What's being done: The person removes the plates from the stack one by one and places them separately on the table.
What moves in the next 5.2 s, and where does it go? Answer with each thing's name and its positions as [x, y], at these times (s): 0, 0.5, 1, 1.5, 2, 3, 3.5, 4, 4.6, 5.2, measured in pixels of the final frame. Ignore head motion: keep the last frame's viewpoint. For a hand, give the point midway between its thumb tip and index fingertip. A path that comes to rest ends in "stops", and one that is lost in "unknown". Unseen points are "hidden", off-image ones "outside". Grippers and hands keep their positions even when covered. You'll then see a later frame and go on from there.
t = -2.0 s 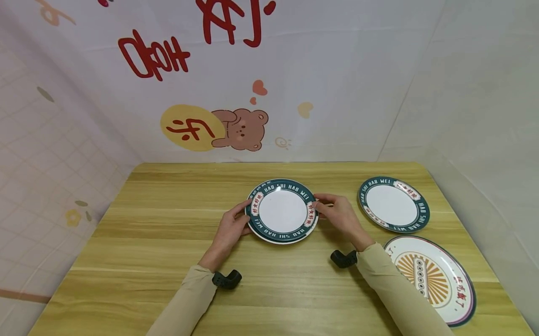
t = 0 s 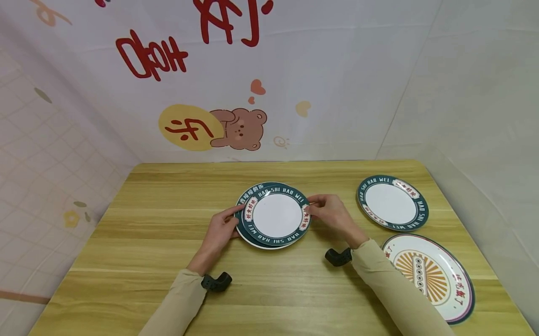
small white plate with teal lettered rim: [277, 215] [281, 214] [287, 213] [304, 205] [320, 199] [331, 196] [329, 197] [326, 198] [324, 201] [322, 202]
large teal-rimmed plate with red ring: [271, 216] [269, 216] [269, 216] [269, 216] [270, 216] [264, 217] [258, 217] stops
left hand: [241, 213] [240, 213] [240, 213] [240, 213] [240, 213] [232, 214] [226, 213] stops
right hand: [308, 206] [312, 206] [319, 204] [337, 199] [353, 194] [364, 190] [362, 191] [359, 191] [356, 193] [353, 194]

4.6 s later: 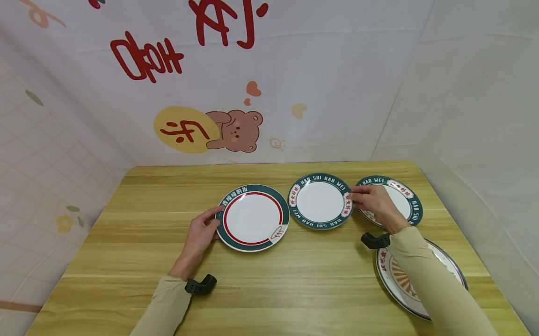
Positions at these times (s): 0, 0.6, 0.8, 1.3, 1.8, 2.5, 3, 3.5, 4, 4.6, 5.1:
right hand: [352, 193] [349, 194] [349, 194] [352, 194] [354, 194] [339, 197] [310, 208] [293, 209] [289, 210] [290, 213] [294, 213]

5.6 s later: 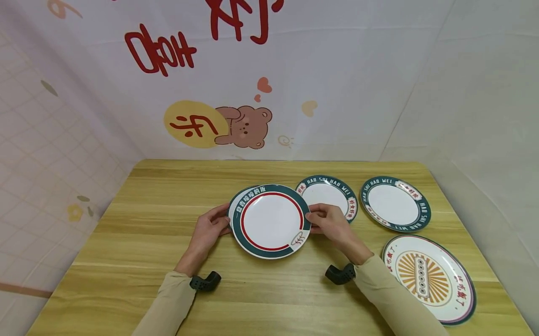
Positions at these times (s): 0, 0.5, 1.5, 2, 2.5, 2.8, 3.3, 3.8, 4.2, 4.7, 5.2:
large teal-rimmed plate with red ring: [271, 221] [278, 222] [295, 236] [302, 243] [311, 252] [316, 257] [326, 265] [332, 270] [336, 272] stops
right hand: [307, 213] [314, 215] [334, 226] [342, 232] [350, 238] [355, 243] [364, 249] [370, 252] stops

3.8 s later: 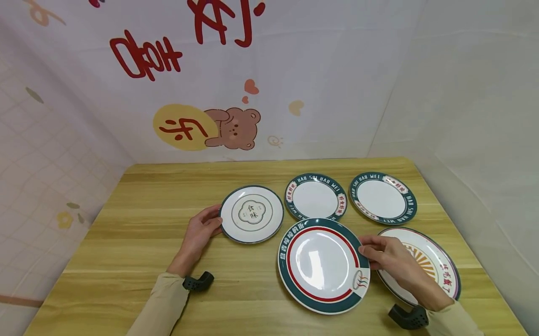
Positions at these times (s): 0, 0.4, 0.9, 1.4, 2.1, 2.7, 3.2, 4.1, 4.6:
right hand: [360, 246] [362, 247] [365, 248] [363, 247] [365, 242] [360, 225] [332, 214] [286, 200] [281, 197]

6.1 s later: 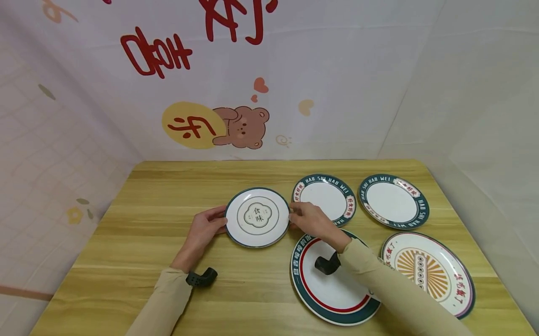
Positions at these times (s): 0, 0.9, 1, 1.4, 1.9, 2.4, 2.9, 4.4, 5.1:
white plate with thin teal rim and flower-shaped emblem: [258, 217] [255, 219] [255, 219] [254, 218] [253, 219] [252, 220] [252, 221] [229, 209] [218, 202]
left hand: [226, 214] [225, 214] [225, 214] [223, 214] [222, 214] [221, 216] [220, 217] [197, 203] [187, 197]

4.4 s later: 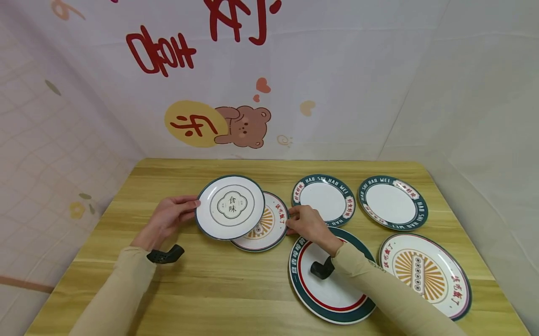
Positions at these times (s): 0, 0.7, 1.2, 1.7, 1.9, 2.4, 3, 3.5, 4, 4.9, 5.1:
white plate with thin teal rim and flower-shaped emblem: [230, 207] [219, 200] [209, 194] [201, 191] [200, 192] [201, 196] [203, 196] [201, 197] stops
left hand: [198, 201] [189, 195] [178, 192] [172, 191] [171, 192] [172, 193] [174, 193] [172, 194] [171, 196] [171, 191] [178, 196]

